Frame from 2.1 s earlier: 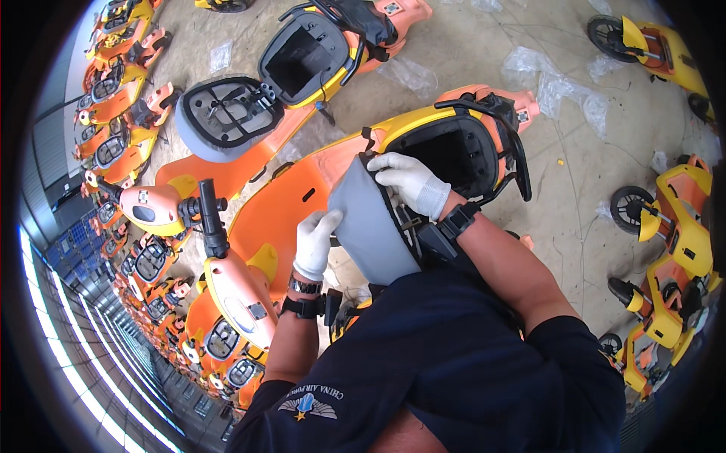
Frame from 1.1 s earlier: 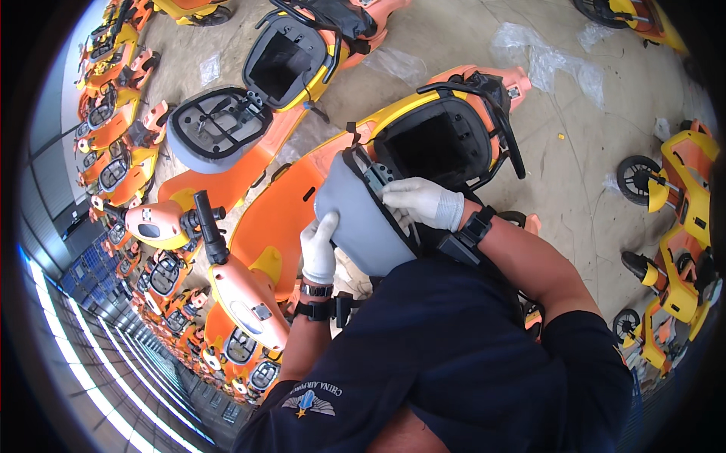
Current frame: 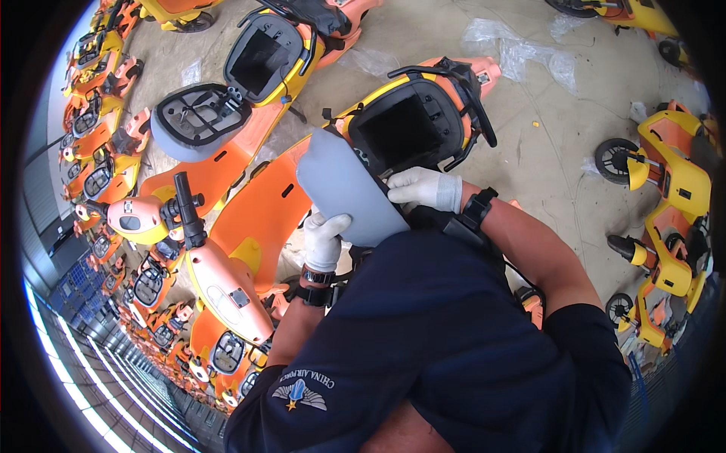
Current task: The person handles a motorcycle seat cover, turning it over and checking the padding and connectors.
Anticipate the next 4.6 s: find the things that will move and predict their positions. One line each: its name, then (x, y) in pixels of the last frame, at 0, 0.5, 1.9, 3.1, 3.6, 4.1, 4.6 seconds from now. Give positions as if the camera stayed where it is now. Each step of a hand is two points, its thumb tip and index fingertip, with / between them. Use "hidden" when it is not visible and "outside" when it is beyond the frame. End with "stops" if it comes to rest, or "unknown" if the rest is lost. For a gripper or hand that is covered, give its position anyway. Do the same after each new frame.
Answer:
scooter seat with grey and silver cover: (346, 193) (363, 175) (385, 160) (395, 139) (408, 133) (410, 129) (404, 137)
left hand: (349, 218)/(351, 209) (374, 206)/(379, 207) (422, 187)/(419, 195) (452, 162)/(450, 162) (455, 152)/(456, 152) (369, 166)/(371, 160) (362, 161)/(365, 155)
right hand: (390, 195)/(394, 204) (423, 194)/(432, 199) (427, 103)/(419, 111) (440, 87)/(427, 77) (366, 93)/(358, 97) (341, 127)/(344, 124) (346, 132)/(348, 129)

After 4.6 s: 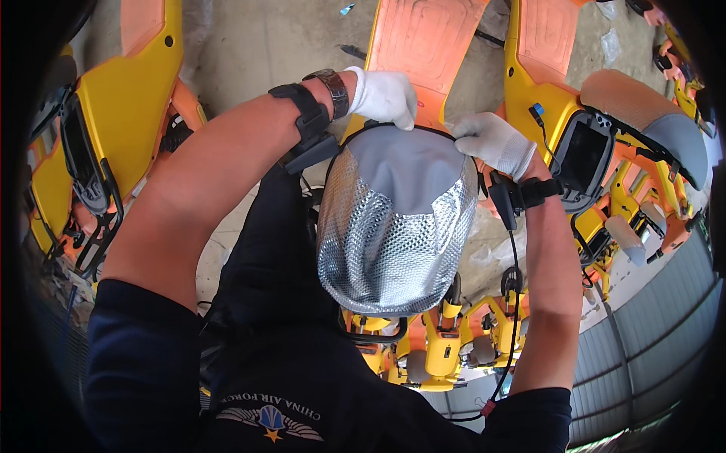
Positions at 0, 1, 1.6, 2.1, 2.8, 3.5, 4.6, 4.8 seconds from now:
left hand: (413, 130)/(410, 125) (447, 132)/(444, 124) (416, 131)/(413, 115) (425, 120)/(426, 111) (416, 120)/(411, 116) (411, 117)/(408, 111) (426, 124)/(431, 128) (451, 144)/(446, 143)
right hand: (463, 147)/(460, 144) (460, 131)/(462, 131) (452, 134)/(455, 132) (443, 125)/(450, 121) (448, 136)/(449, 142) (459, 144)/(457, 152) (456, 184)/(450, 180) (455, 184)/(454, 179)

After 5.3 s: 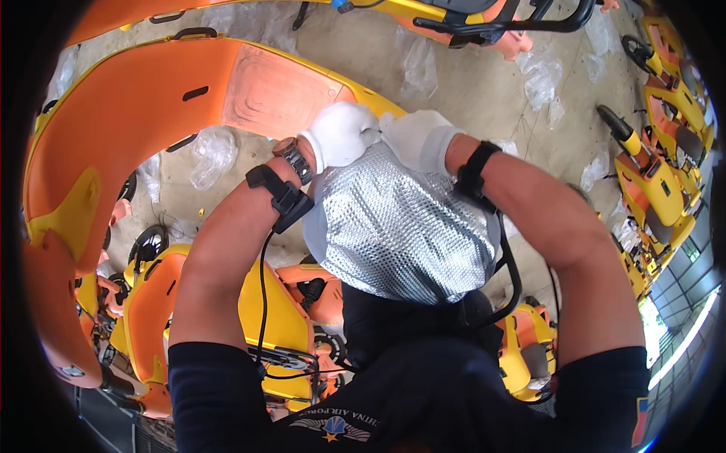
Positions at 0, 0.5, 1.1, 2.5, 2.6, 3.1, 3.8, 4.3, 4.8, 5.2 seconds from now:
scooter seat with grey and silver cover: (402, 224) (403, 219) (408, 199) (412, 237) (412, 239) (412, 237) (409, 221) (418, 212) (408, 217) (412, 205)
left hand: (378, 138)/(375, 134) (314, 151)/(315, 150) (358, 236)/(360, 226) (362, 224)/(368, 218) (364, 225)/(371, 219) (374, 230)/(377, 220) (379, 218)/(379, 210) (361, 207)/(363, 201) (339, 210)/(337, 196) (327, 217)/(341, 207)
right hand: (397, 139)/(401, 136) (406, 126)/(412, 123) (419, 153)/(404, 148) (341, 212)/(340, 210) (341, 214)/(341, 211) (359, 217)/(357, 209) (334, 193)/(341, 182) (341, 182)/(344, 172) (333, 160)/(335, 142) (414, 130)/(410, 106)

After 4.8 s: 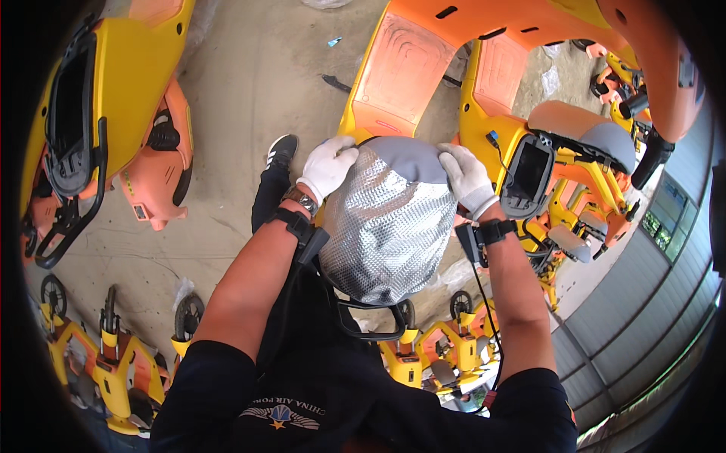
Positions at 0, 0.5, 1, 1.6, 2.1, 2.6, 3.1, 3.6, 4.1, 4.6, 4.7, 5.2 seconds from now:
scooter seat with grey and silver cover: (389, 219) (379, 215) (402, 220) (456, 110) (407, 75) (392, 66) (414, 77) (405, 75) (406, 92) (403, 104) (405, 106) (412, 97)
left hand: (354, 150)/(351, 141) (344, 139)/(332, 144) (338, 144)/(335, 149) (346, 150)/(347, 134) (348, 118)/(336, 130) (428, 182)/(430, 176) (434, 167)/(441, 160) (442, 158)/(437, 154) (439, 167)/(439, 166) (446, 173)/(446, 175) (447, 173)/(448, 176) (443, 176)/(440, 172)
right hand: (446, 156)/(444, 150) (447, 198)/(444, 187) (484, 237)/(469, 218) (509, 192)/(497, 171) (439, 151)/(434, 151) (435, 159)/(429, 154) (463, 193)/(456, 192) (459, 157)/(448, 151) (449, 158)/(445, 162) (452, 169)/(445, 172) (454, 170)/(445, 170) (451, 175)/(440, 179)

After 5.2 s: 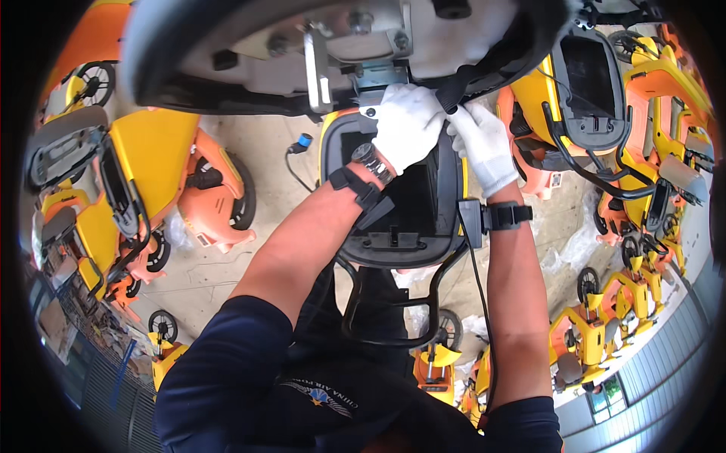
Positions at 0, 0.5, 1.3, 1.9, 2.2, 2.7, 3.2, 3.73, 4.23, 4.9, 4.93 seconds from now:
scooter seat with grey and silver cover: (346, 45) (346, 37) (328, 51) (315, 52) (294, 47) (298, 45) (293, 55) (304, 47) (313, 51) (312, 41) (309, 41)
left hand: (444, 114)/(438, 111) (331, 97)/(320, 114) (319, 105)/(314, 107) (318, 113)/(314, 123) (308, 120)/(309, 127) (307, 124)/(312, 119) (309, 126)/(313, 131) (315, 112)/(318, 132) (310, 122)/(312, 131) (395, 117)/(397, 141) (402, 115)/(405, 138)
right hand: (453, 109)/(451, 121) (345, 194)/(351, 192) (334, 99)/(321, 130) (323, 115)/(316, 130) (324, 118)/(313, 136) (320, 109)/(317, 131) (325, 106)/(312, 140) (327, 116)/(318, 138) (326, 125)/(318, 142) (429, 99)/(441, 111) (430, 100)/(440, 113)

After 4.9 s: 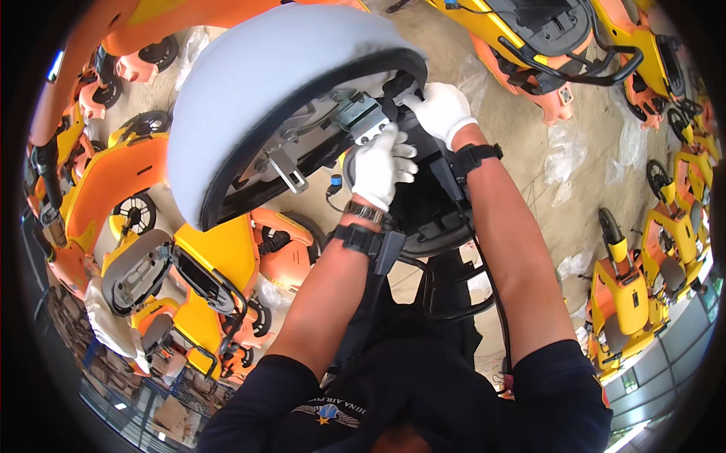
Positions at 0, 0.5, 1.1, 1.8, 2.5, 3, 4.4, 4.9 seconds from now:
scooter seat with grey and silver cover: (289, 111) (337, 95) (360, 84) (355, 84) (362, 67) (340, 77) (381, 202) (361, 199)
left hand: (390, 125)/(405, 140) (425, 90)/(432, 103) (439, 89)/(438, 102) (423, 98)/(432, 109) (390, 140)/(397, 159) (307, 174)/(311, 181) (361, 263)/(321, 238) (376, 285)/(365, 253)
right hand: (405, 99)/(423, 102) (428, 100)/(434, 108) (444, 94)/(447, 90) (447, 96)/(456, 105) (447, 92)/(462, 95) (442, 80)/(471, 91) (465, 221)/(483, 160) (417, 265)/(418, 204)

